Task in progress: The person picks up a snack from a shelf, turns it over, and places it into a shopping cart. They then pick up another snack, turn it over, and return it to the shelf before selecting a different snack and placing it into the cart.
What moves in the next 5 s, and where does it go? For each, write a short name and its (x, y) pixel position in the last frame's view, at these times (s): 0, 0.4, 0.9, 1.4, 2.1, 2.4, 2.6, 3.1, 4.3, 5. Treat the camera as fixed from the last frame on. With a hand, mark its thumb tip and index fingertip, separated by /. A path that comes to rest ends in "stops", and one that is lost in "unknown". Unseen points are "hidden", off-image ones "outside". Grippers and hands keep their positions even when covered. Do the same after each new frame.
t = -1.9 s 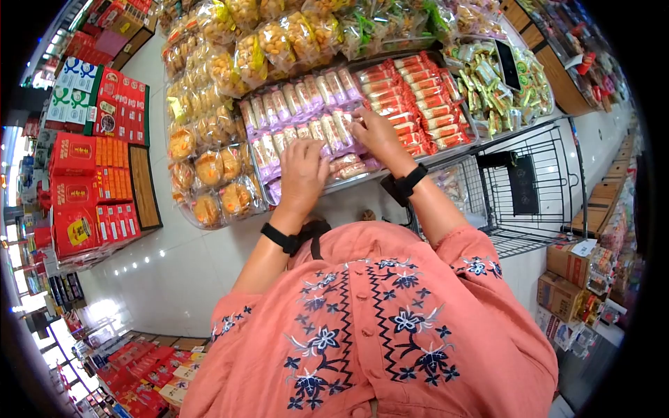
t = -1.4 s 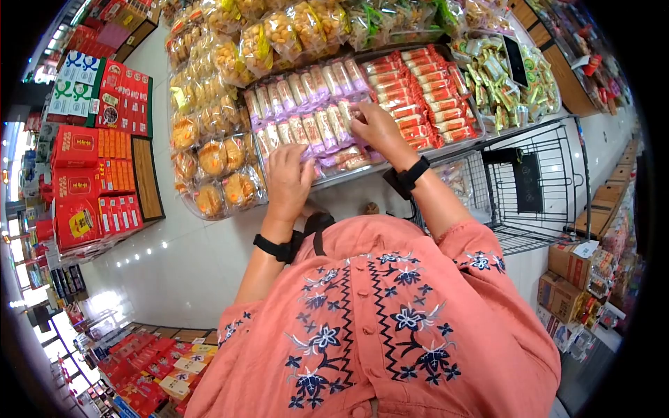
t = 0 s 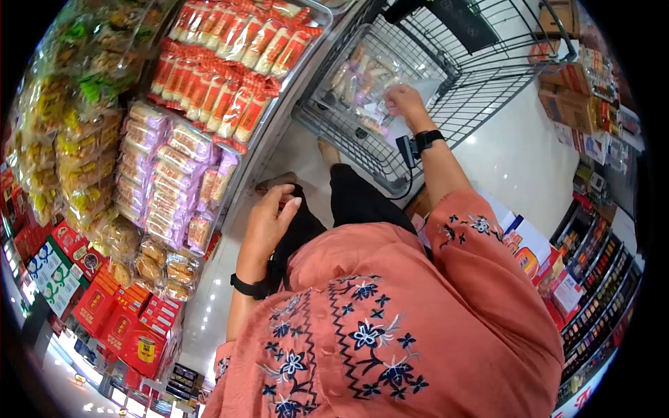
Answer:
purple-wrapped snack bar: hidden hidden (381, 125) (388, 123) (180, 157) (158, 177) (153, 185) (182, 171) (185, 140) (186, 137)
left hand: (297, 201)/(291, 189) (315, 181)/(308, 171) (317, 183)/(310, 174) (303, 185)/(294, 172) (139, 217)/(150, 191) (133, 222)/(139, 201) (125, 225)/(135, 210) (152, 193)/(163, 190) (175, 228)/(174, 217) (179, 226)/(178, 217)
right hand: (388, 90)/(386, 91) (376, 123)/(381, 124) (373, 130)/(381, 127) (383, 111)/(382, 115) (167, 216)/(174, 189) (152, 237)/(155, 210) (145, 228)/(151, 211) (178, 203)/(180, 190) (179, 165)/(180, 152) (183, 165)/(182, 151)

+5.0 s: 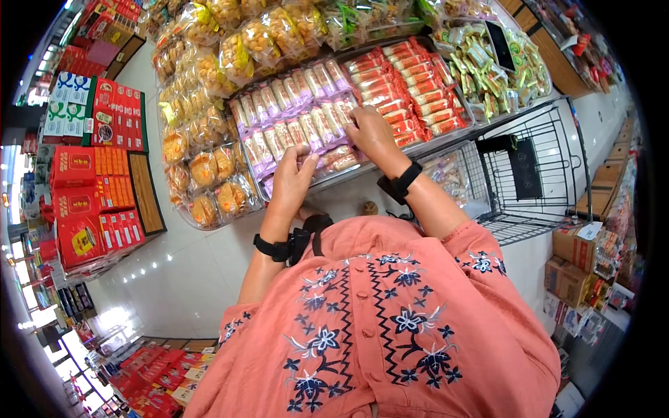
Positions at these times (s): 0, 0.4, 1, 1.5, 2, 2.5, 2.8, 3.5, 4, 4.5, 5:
purple-wrapped snack bar: hidden hidden hidden hidden hidden (425, 205) (430, 209) (447, 164) (380, 153) (370, 117) (356, 111)
left hand: (315, 155)/(309, 151) (320, 158)/(314, 154) (374, 181)/(370, 178) (399, 202)/(394, 198) (397, 209)/(391, 207) (401, 206)/(396, 204) (406, 206)/(400, 204) (423, 162)/(420, 161) (375, 135)/(371, 140) (358, 133)/(352, 108) (344, 139)/(338, 113)
right hand: (348, 125)/(354, 118) (352, 128)/(355, 116) (480, 145)/(475, 142) (456, 191)/(454, 192) (434, 201)/(432, 200) (424, 208)/(426, 208) (428, 211)/(432, 213) (445, 172)/(449, 171) (379, 162)/(385, 152) (373, 122)/(379, 120) (356, 114)/(365, 114)

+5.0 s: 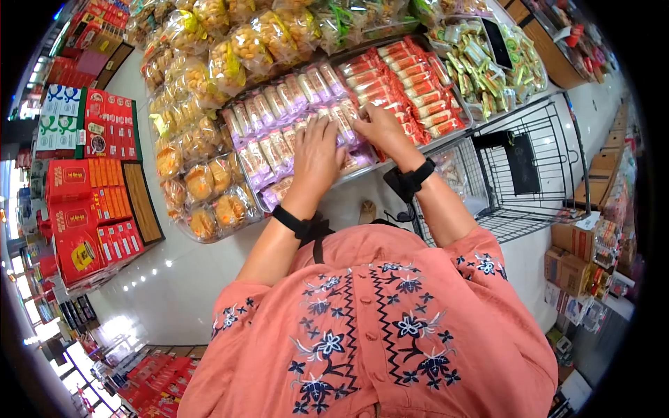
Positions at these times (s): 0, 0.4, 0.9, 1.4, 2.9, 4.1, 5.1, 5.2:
purple-wrapped snack bar: (251, 164) (251, 164) (251, 164) (251, 164) (239, 144) (260, 134) (248, 144) (251, 141)
left hand: (343, 148)/(335, 120) (344, 149)/(334, 123) (332, 153)/(318, 128) (293, 173)/(275, 152) (246, 157)/(248, 152) (252, 143)/(242, 133) stops
right hand: (354, 121)/(363, 119) (355, 120)/(361, 120) (355, 122)/(363, 116) (355, 122)/(364, 118) (345, 100)/(344, 86) (260, 151)/(253, 138) (267, 162)/(263, 155) (266, 160)/(261, 152)

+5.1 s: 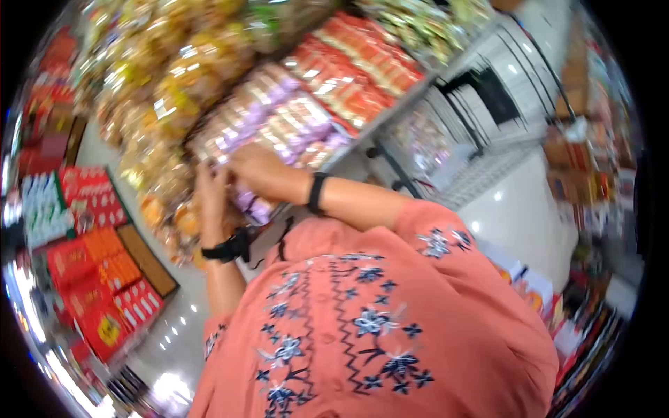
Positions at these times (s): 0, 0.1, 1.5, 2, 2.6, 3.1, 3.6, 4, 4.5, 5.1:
purple-wrapped snack bar: (221, 167) (217, 166) (201, 176) (207, 178) (220, 184) hidden hidden hidden hidden hidden
purple-wrapped snack bar: hidden hidden hidden hidden hidden hidden hidden hidden (408, 139) (447, 110)
left hand: (221, 164)/(211, 157) (221, 162)/(215, 160) (202, 162)/(190, 167) (205, 166)/(194, 171) (221, 172)/(220, 172) (240, 169)/(238, 167) (357, 162)/(352, 156) (400, 157)/(393, 152) (407, 165)/(400, 163) (416, 120)/(413, 123)
right hand: (242, 178)/(236, 172) (240, 176)/(233, 170) (219, 176)/(215, 170) (226, 174)/(218, 168) (353, 99)/(346, 97) (399, 111)/(392, 108) (462, 118)/(457, 116) (423, 130)/(421, 130) (400, 138)/(404, 142) (456, 111)/(438, 101)

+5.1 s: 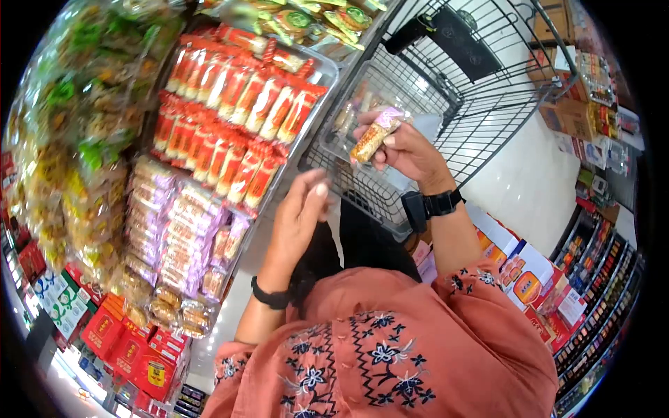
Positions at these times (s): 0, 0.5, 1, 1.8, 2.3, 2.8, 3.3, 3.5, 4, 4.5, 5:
purple-wrapped snack bar: (375, 136) (233, 199) (169, 254) (146, 244) (147, 242) (145, 240) (146, 229) stops
left hand: (319, 186)/(324, 175) (211, 265)/(216, 237) (143, 296)/(141, 277) (139, 283)/(133, 280) (140, 281)/(133, 278) (141, 283)/(132, 281) (143, 294)/(139, 288) (143, 294)/(139, 289) (180, 284)/(184, 278) (302, 241)/(297, 234) (342, 211)/(338, 206)
right hand: (388, 138)/(361, 119) (218, 239)/(200, 214) (163, 287)/(161, 270) (144, 275)/(155, 264) (136, 266)/(142, 253) (138, 264)/(141, 252) (145, 268)/(144, 255) (144, 270)/(146, 262) (155, 279)/(156, 267) (372, 128)/(368, 127) (346, 115)/(345, 115)

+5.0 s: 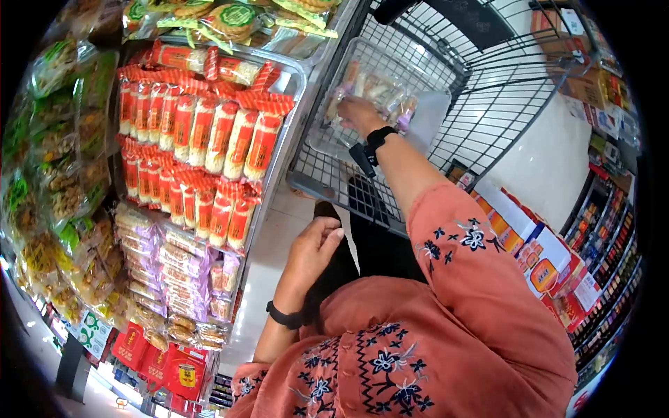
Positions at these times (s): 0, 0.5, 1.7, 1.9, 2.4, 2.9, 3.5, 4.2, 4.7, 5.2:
purple-wrapped snack bar: hidden (330, 114) (173, 348) (168, 341) (157, 320) (145, 306) (140, 314) (144, 298) stops
left hand: (340, 232)/(335, 224) (334, 222)/(330, 216) (148, 351)/(148, 337) (157, 351)/(157, 333) (158, 343)/(149, 341) (155, 321)/(146, 314) (153, 310)/(148, 299) (154, 319)/(152, 317) (158, 317)/(159, 319) (155, 326)/(147, 328)
right hand: (337, 105)/(336, 104) (326, 102)/(326, 106) (179, 354)/(175, 339) (171, 345)/(169, 337) (159, 325)/(160, 315) (145, 307)/(147, 303) (141, 317)/(145, 313) (145, 302)/(152, 295) (147, 297)/(145, 284) (147, 301)/(142, 288)

